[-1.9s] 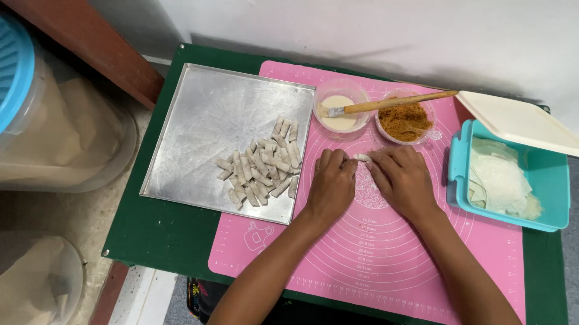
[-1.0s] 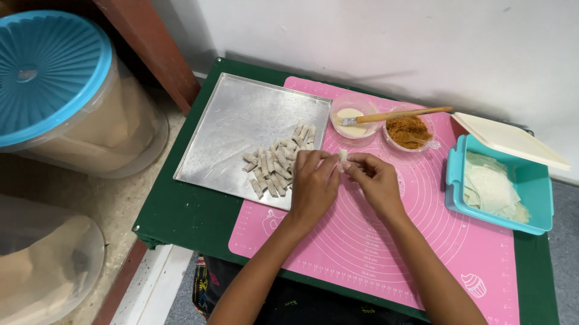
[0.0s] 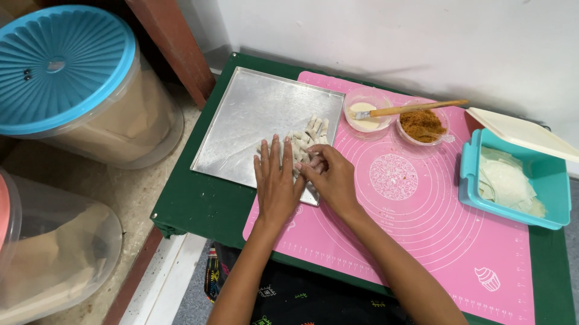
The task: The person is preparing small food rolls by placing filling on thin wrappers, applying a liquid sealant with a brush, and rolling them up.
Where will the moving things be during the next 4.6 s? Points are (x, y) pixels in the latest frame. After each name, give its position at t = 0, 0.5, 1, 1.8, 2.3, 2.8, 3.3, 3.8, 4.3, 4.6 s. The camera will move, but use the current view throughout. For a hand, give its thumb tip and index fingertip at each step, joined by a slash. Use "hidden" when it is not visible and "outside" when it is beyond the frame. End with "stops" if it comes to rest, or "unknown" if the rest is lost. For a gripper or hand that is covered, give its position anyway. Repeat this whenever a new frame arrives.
thin triangular wrapper: hidden hidden hidden hidden hidden (511, 180) (520, 185) (531, 183) (430, 156) (413, 174)
left hand: (305, 171)/(289, 139) (345, 164)/(312, 124) (439, 192)/(445, 176) (474, 203)/(485, 191) (498, 179)/(487, 180) (486, 177)/(487, 169) (495, 176)/(501, 174) (517, 169)/(519, 163) (421, 151)/(412, 143) (395, 173)/(393, 158)
right hand: (299, 167)/(311, 151) (417, 159)/(423, 155) (519, 186)/(522, 182) (522, 189)/(524, 183) (529, 186)/(528, 175) (526, 187)/(531, 180) (531, 188)/(540, 186) (542, 181)/(562, 169) (440, 167)/(461, 137) (424, 166)/(436, 139)

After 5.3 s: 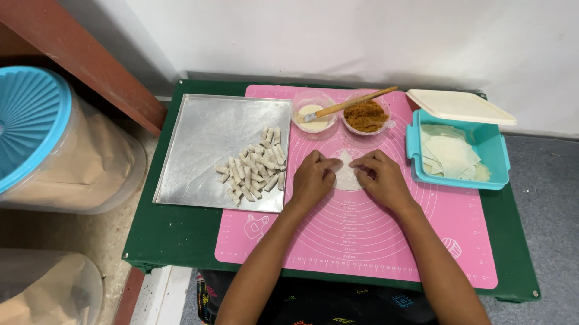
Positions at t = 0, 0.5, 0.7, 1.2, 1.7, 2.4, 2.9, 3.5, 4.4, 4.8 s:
clear plastic spoon: (387, 124) (387, 124) (387, 124) (387, 124) (387, 124) (383, 127) (385, 124) (378, 128) stops
left hand: (330, 175)/(339, 165) (334, 177)/(339, 168) (334, 178)/(338, 168) (335, 178)/(339, 168) (341, 179)/(340, 166) (339, 180)/(339, 167) (346, 169)/(347, 147) (350, 169)/(353, 136) stops
right hand: (357, 174)/(353, 165) (357, 174)/(352, 165) (357, 175)/(352, 166) (356, 174)/(352, 165) (358, 172)/(354, 164) (382, 130)/(395, 127) (393, 124)/(396, 127) (389, 131)/(388, 133) (386, 131)/(382, 135) (391, 135)/(387, 138)

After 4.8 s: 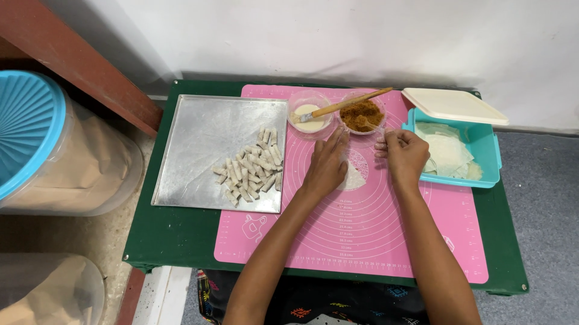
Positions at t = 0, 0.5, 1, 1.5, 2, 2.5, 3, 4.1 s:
clear plastic spoon: (374, 129) (374, 130) (374, 130) (369, 161) (357, 177) (356, 178) (358, 177) (382, 123)
left hand: (344, 166)/(347, 133) (344, 163)/(347, 133) (343, 163)/(346, 132) (333, 175)/(336, 163) (335, 184)/(334, 173) (335, 184)/(334, 175) (331, 179)/(336, 175) (335, 168)/(349, 134)
right hand: (387, 135)/(383, 137) (375, 139)/(372, 141) (383, 137)/(379, 140) (385, 165)/(383, 165) (374, 179)/(372, 179) (372, 179)/(371, 180) (374, 179)/(373, 180) (391, 127)/(393, 127)

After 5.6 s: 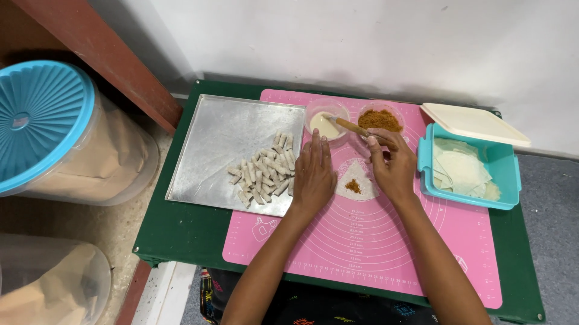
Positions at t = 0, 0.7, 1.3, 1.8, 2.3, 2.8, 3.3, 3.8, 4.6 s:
wooden-handled brush: (362, 132) (365, 137) (378, 144) (400, 158) (411, 176) (410, 178) (413, 179) (414, 155) (362, 115)
left hand: (333, 173)/(324, 141) (332, 172)/(325, 141) (335, 173)/(325, 141) (337, 174)/(326, 143) (350, 180)/(344, 180) (347, 182)/(342, 179) (346, 182)/(343, 180) (335, 164)/(326, 140) (342, 160)/(326, 138)
right hand: (373, 137)/(373, 132) (379, 148)/(378, 144) (401, 155)/(400, 149) (427, 167)/(425, 164) (444, 183)/(441, 181) (437, 185)/(434, 181) (442, 185)/(439, 183) (447, 169)/(439, 163) (382, 108)/(379, 113)

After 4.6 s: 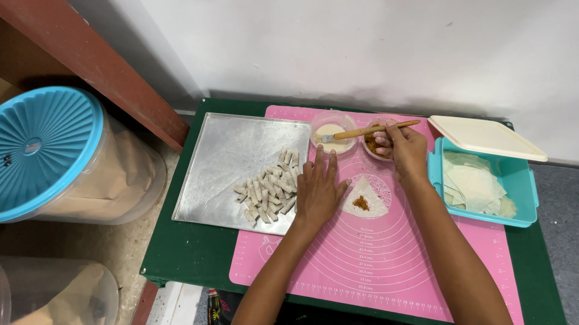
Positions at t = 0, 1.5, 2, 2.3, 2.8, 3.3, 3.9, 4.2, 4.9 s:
left hand: (348, 179)/(332, 156) (361, 213)/(358, 202) (361, 214)/(359, 201) (361, 213)/(358, 201) (361, 213)/(359, 201) (361, 214)/(358, 202) (359, 221)/(361, 207) (357, 218)/(355, 214) (358, 217)/(356, 212)
right hand: (389, 125)/(386, 129) (371, 213)/(378, 212) (381, 213)/(392, 215) (378, 212)/(392, 210) (382, 207)/(385, 207) (368, 210)/(370, 210) (374, 209)/(371, 204) (374, 206)/(372, 201) (371, 212)/(369, 202)

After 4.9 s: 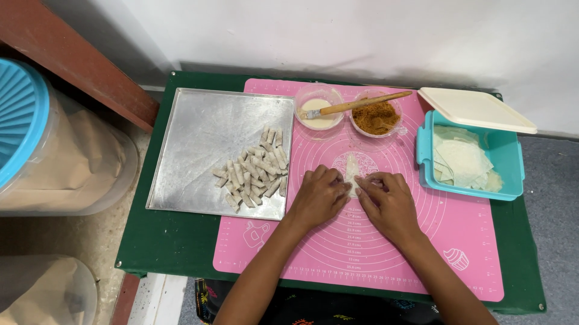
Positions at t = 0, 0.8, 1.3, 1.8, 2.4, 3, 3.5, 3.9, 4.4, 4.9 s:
left hand: (346, 197)/(344, 192) (347, 192)/(345, 194) (349, 194)/(342, 191) (344, 188)/(345, 185) (350, 193)/(345, 185) (347, 182)/(347, 181) (346, 183)/(344, 179) (345, 183)/(344, 180) (349, 178)/(348, 176) (349, 173)/(350, 170)
right hand: (360, 191)/(358, 182) (362, 205)/(359, 194) (360, 189)/(361, 188) (361, 188)/(367, 185) (362, 185)/(363, 183) (363, 182)/(369, 182) (362, 183)/(361, 177) (360, 181)/(359, 177) (362, 177)/(363, 173) (360, 177)/(360, 172)

